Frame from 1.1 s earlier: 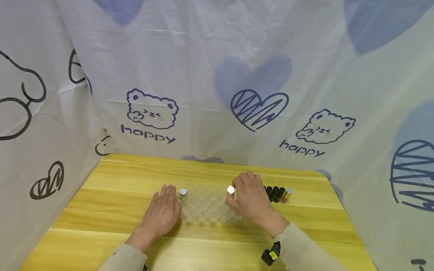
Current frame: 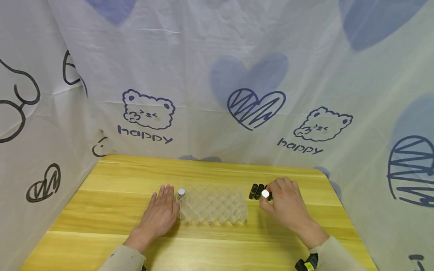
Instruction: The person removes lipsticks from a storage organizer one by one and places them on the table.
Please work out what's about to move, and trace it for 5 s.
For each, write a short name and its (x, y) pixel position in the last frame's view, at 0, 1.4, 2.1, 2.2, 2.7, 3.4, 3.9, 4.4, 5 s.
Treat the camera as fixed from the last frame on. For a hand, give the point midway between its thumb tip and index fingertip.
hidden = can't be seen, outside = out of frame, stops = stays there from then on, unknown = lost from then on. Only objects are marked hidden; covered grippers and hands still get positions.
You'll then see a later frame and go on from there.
orange-gold lipstick tube: (265, 195) (295, 197) (292, 195) stops
right hand: (263, 192) (294, 192) (291, 191) (291, 191) (291, 190) (290, 183) (255, 179) (208, 182) (186, 185)

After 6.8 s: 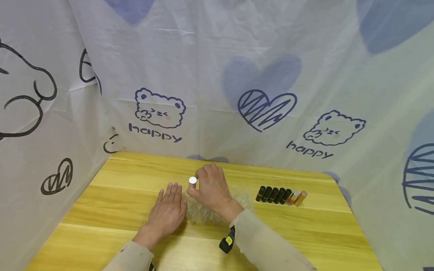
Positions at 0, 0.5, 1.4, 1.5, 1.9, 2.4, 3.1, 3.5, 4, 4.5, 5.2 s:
silver-capped lipstick tube: (193, 184) (203, 185) (231, 190) (234, 191) (245, 195) (259, 199) (277, 202) (290, 203) (305, 203) (312, 201) (309, 197)
right hand: (195, 180) (205, 183) (231, 187) (234, 189) (245, 192) (258, 196) (276, 199) (287, 201) (301, 201) (310, 196) (306, 192)

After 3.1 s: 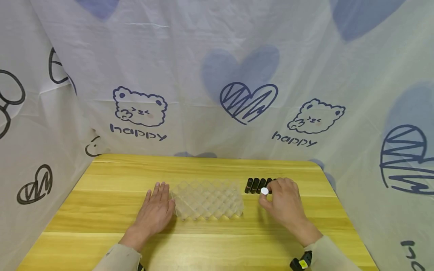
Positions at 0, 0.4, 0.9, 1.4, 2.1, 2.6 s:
silver-capped lipstick tube: (264, 193) (276, 193) (291, 192) (298, 189) (295, 186) (296, 186)
right hand: (262, 191) (273, 192) (287, 190) (295, 185) (292, 181) (292, 181)

